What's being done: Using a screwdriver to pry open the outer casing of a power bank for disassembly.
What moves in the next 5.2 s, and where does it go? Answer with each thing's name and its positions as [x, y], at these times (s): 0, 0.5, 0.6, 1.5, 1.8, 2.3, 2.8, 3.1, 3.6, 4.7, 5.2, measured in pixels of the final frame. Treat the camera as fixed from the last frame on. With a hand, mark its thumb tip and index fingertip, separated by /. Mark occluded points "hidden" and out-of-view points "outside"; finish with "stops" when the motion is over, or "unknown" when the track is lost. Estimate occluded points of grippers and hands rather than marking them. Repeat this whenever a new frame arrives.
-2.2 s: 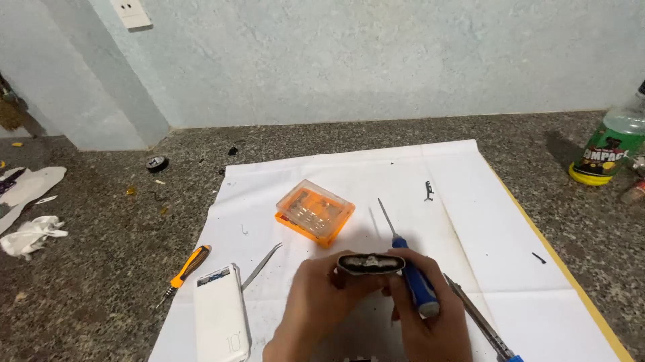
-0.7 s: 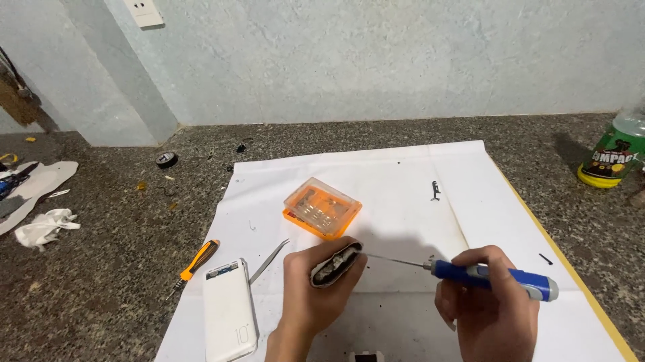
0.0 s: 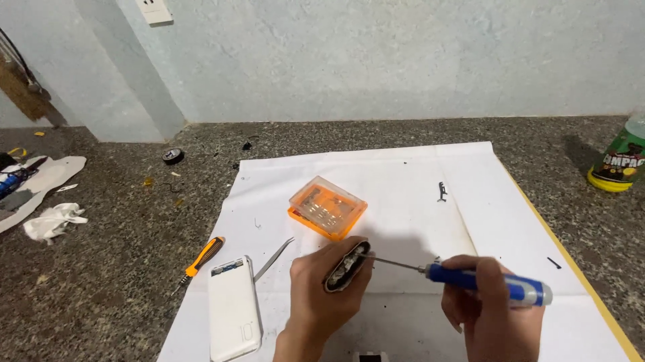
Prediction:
open-ended metal power bank: [347, 266] [350, 267] [350, 267] [345, 268] [345, 270] [349, 272] [351, 273] [352, 273] [353, 273] [365, 282] [340, 263]
blue-handled screwdriver: [453, 277] [453, 286] [453, 286] [461, 281] [465, 283] [465, 284] [462, 287] [464, 283] [464, 287] [473, 300] [454, 302]
left hand: [370, 259]/[366, 246] [375, 262]/[370, 247] [374, 261]/[370, 247] [368, 257]/[364, 248] [368, 258]/[362, 246] [368, 266]/[368, 250] [371, 266]/[365, 250] [373, 267]/[367, 252] [374, 266]/[368, 252] [386, 274]/[380, 263] [367, 256]/[361, 245]
right hand: [488, 255]/[448, 265] [471, 263]/[445, 285] [473, 265]/[444, 283] [496, 261]/[459, 274] [504, 257]/[465, 275] [505, 256]/[462, 276] [490, 261]/[463, 281] [500, 254]/[465, 271] [482, 267]/[462, 282] [495, 272]/[465, 297] [483, 285]/[456, 290]

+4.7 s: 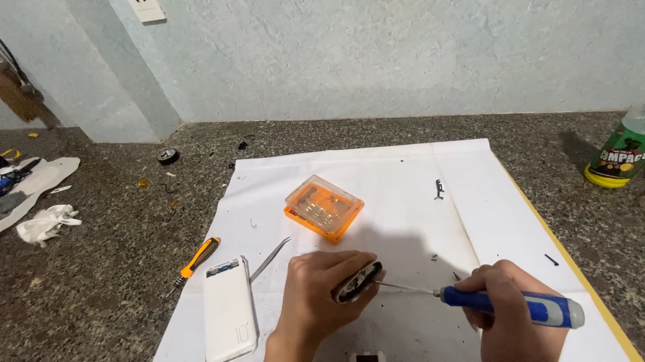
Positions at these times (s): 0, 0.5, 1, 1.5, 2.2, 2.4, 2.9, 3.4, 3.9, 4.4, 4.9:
open-ended metal power bank: [359, 283] [334, 263] [332, 265] [343, 271] [348, 276] [351, 280] [355, 282] [361, 284] stops
blue-handled screwdriver: [468, 299] [449, 301] [455, 289] [454, 291] [462, 291] [466, 294] [468, 287] [477, 295] [472, 294] [470, 293] [464, 309]
left hand: [380, 274]/[374, 263] [361, 255]/[355, 245] [357, 252]/[347, 243] [367, 262]/[359, 249] [372, 266]/[366, 256] [377, 271]/[369, 260] [381, 277]/[373, 263] [386, 277]/[377, 266] [387, 277]/[378, 265] [387, 274]/[378, 268] [385, 268]/[376, 264]
right hand: [489, 270]/[460, 296] [478, 283]/[451, 289] [485, 269]/[452, 283] [484, 267]/[452, 284] [484, 270]/[461, 289] [488, 269]/[463, 283] [494, 265]/[467, 280] [510, 266]/[477, 283] [495, 267]/[465, 286] [494, 268]/[459, 282] [498, 283]/[457, 292]

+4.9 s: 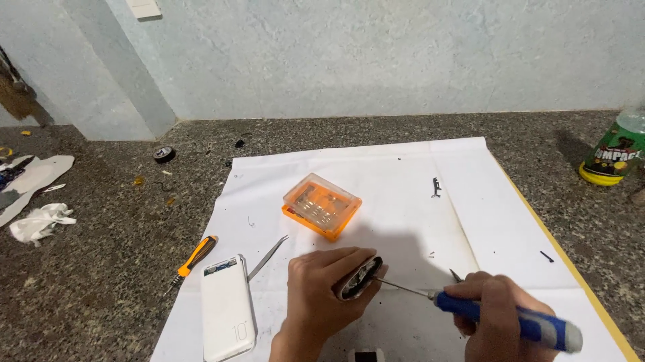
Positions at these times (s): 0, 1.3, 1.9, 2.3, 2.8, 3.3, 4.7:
open-ended metal power bank: [360, 279] [326, 263] [338, 265] [344, 269] [347, 272] [357, 278] [317, 253]
blue-handled screwdriver: [462, 307] [408, 322] [433, 313] [444, 315] [452, 307] [458, 313] [446, 267]
left hand: [383, 266]/[374, 262] [352, 253]/[344, 243] [362, 255]/[355, 243] [367, 258]/[361, 249] [370, 259]/[364, 253] [380, 267]/[372, 260] [342, 257]/[325, 218]
right hand: [495, 280]/[455, 289] [425, 318]/[394, 302] [465, 296]/[426, 291] [481, 288]/[437, 295] [487, 279]/[438, 285] [491, 277]/[443, 291] [465, 251]/[447, 261]

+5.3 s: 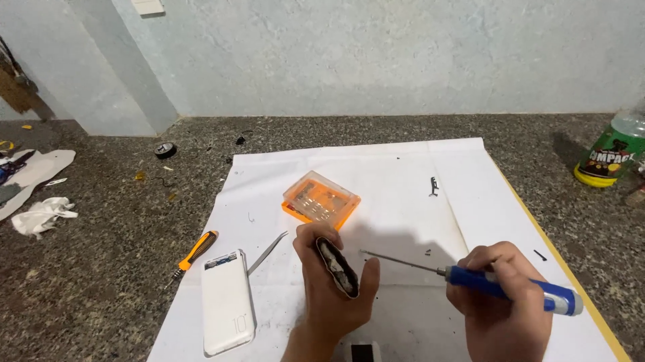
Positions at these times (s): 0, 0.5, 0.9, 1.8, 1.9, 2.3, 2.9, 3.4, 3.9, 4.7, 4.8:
open-ended metal power bank: [337, 267] [346, 267] [347, 264] [342, 260] [343, 259] [346, 262] [353, 266] [351, 264] [348, 263] [336, 257] [335, 257]
blue-handled screwdriver: [469, 279] [455, 291] [451, 293] [427, 305] [424, 305] [422, 306] [422, 306] [417, 304] [411, 302] [398, 295] [398, 295]
left hand: [371, 261]/[336, 240] [386, 264]/[347, 238] [399, 272]/[346, 237] [396, 269]/[340, 237] [394, 268]/[340, 235] [396, 269]/[344, 237] [401, 272]/[349, 239] [395, 272]/[349, 241] [392, 271]/[348, 241] [370, 258]/[337, 240] [368, 259]/[335, 239]
right hand: [498, 265]/[471, 270] [478, 285]/[464, 286] [472, 286]/[458, 286] [447, 292]/[429, 300] [438, 304]/[426, 302] [439, 304]/[426, 300] [439, 307]/[426, 301] [433, 312]/[420, 304] [429, 303]/[417, 299] [401, 296]/[390, 281] [401, 294]/[389, 280]

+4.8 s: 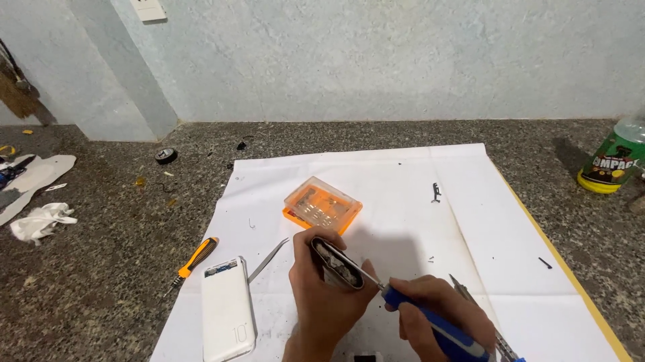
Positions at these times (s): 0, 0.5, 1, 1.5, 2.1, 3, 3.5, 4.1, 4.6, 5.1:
open-ended metal power bank: [337, 264] [341, 265] [344, 266] [347, 270] [343, 267] [348, 271] [349, 275] [344, 270] stops
blue-handled screwdriver: [401, 304] [409, 313] [403, 313] [407, 312] [401, 307] [407, 314] [412, 314] [408, 307] stops
left hand: [370, 266]/[336, 246] [379, 264]/[340, 249] [383, 266]/[342, 252] [382, 273]/[345, 253] [378, 266]/[339, 251] [387, 270]/[345, 255] [388, 277]/[346, 257] [383, 268]/[342, 254] [379, 271]/[341, 254] [373, 281]/[342, 256]
right hand: [404, 303]/[391, 288] [417, 314]/[407, 296] [404, 311]/[392, 291] [417, 308]/[402, 291] [405, 306]/[386, 280] [414, 310]/[388, 283] [419, 306]/[394, 290] [414, 299]/[387, 281] stops

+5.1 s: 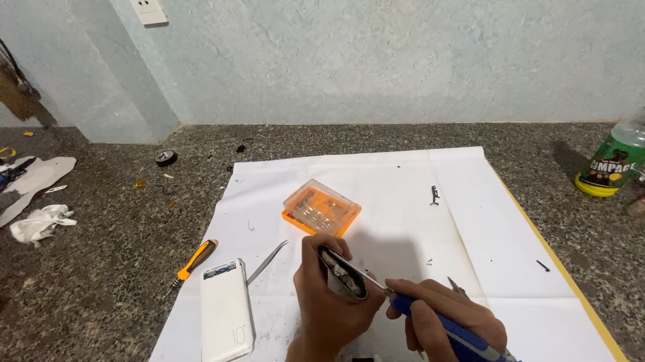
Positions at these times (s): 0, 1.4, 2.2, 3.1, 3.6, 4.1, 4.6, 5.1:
blue-handled screwdriver: [407, 307] [418, 303] [416, 317] [446, 327] [451, 316] [455, 312] [453, 321] [471, 316]
left hand: [372, 283]/[341, 258] [378, 279]/[342, 260] [389, 275]/[346, 258] [389, 275]/[344, 255] [382, 277]/[341, 254] [382, 276]/[342, 256] [388, 278]/[346, 254] [383, 271]/[339, 251]
right hand: [416, 298]/[385, 282] [426, 286]/[394, 278] [427, 305]/[393, 287] [470, 308]/[421, 308] [472, 297]/[424, 298] [467, 289]/[423, 295] [474, 300]/[423, 304] [498, 290]/[447, 299]

